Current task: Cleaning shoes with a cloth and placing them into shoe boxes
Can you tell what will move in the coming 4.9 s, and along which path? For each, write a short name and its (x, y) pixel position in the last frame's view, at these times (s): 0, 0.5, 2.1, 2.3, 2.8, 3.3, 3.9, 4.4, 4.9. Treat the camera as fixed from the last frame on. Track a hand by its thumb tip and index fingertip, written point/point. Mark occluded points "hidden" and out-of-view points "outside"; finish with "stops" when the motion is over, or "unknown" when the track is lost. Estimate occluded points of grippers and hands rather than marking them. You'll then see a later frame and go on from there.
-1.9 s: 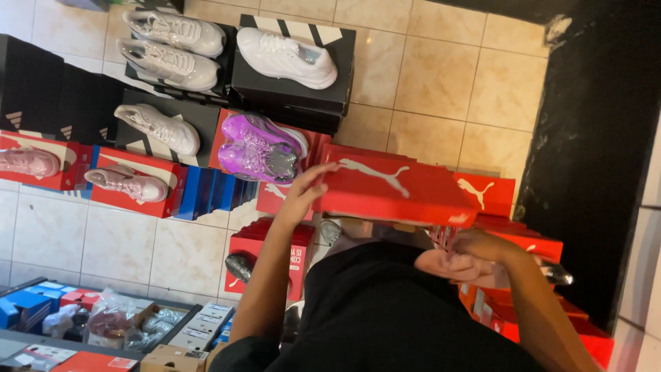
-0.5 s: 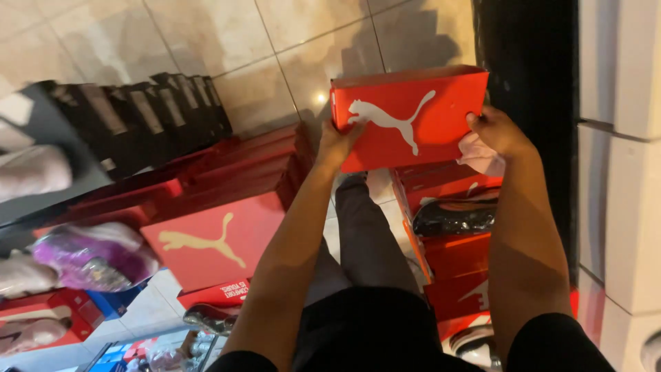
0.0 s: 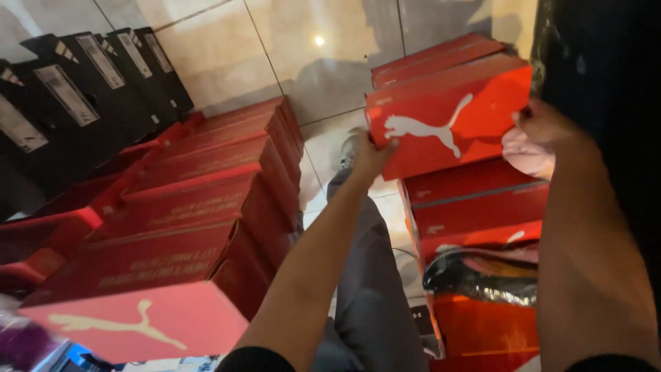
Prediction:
red Puma shoe box with white logo: (450, 119) (462, 109) (421, 146) stops
red Puma shoe box with white logo: (158, 246) (158, 246) (158, 246) (158, 246) (175, 216) (196, 197) (168, 233) (125, 287) outside
pink cloth: (527, 154) (533, 142) (383, 254) (309, 271) (202, 255) (245, 209) (211, 263) (187, 309) outside
left hand: (393, 141)/(379, 133) (412, 136)/(396, 131) outside outside (169, 226)/(163, 221) (168, 214)/(166, 208) (138, 236)/(139, 226) (99, 301)/(85, 294) outside
right hand: (517, 119)/(511, 111) (528, 106)/(525, 100) (353, 262)/(360, 247) (294, 272)/(298, 248) (186, 250)/(185, 242) (222, 194)/(231, 198) (189, 246)/(199, 253) (166, 296)/(173, 298) outside

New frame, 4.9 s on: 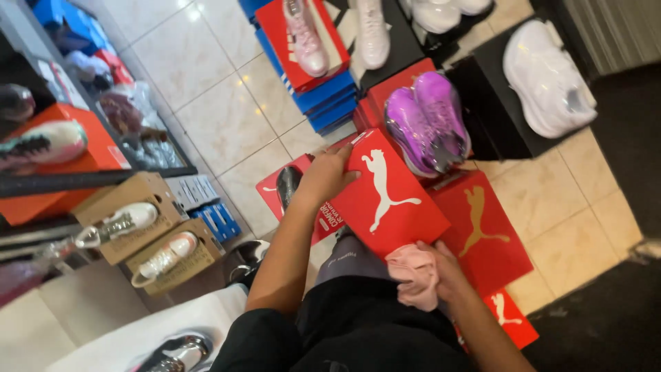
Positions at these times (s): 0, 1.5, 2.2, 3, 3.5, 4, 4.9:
red Puma shoe box with white logo: (386, 193) (525, 263) (521, 252) (522, 258) (521, 252) (525, 252) (515, 256)
pink cloth: (414, 275) (493, 257) (534, 271) (516, 244) (575, 265) (577, 272) (513, 317)
left hand: (357, 175)/(350, 146) (491, 209)/(488, 191) (500, 207)/(499, 185) (501, 210)/(503, 189) (501, 209)/(501, 189) (507, 209)/(508, 189) (506, 207)/(506, 187)
right hand: (420, 243)/(427, 241) (473, 269)/(477, 254) (540, 244)/(536, 250) (517, 222)/(524, 213) (548, 250)/(566, 242) (542, 267)/(566, 256) (543, 305)/(534, 303)

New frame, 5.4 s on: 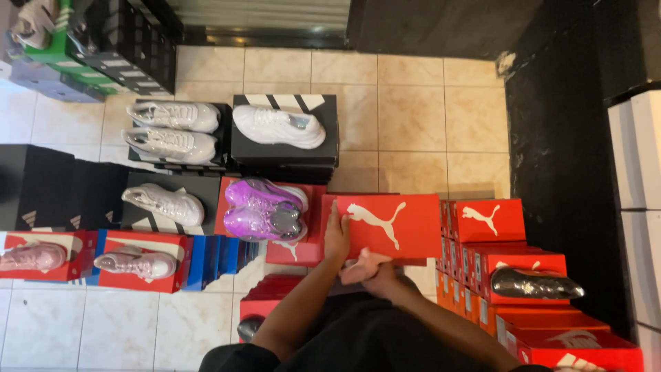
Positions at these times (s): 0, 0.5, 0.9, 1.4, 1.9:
pink cloth: (362, 267) (357, 252) (344, 245) (347, 230) (335, 266)
left hand: (346, 215)/(336, 200) (367, 257)/(366, 232) (340, 229)/(342, 222) (341, 215)/(332, 214) (341, 237)/(338, 251)
right hand: (372, 265)/(369, 256) (355, 256)/(348, 262) (399, 237)/(440, 201) (398, 240)/(439, 203) (434, 234)/(449, 216)

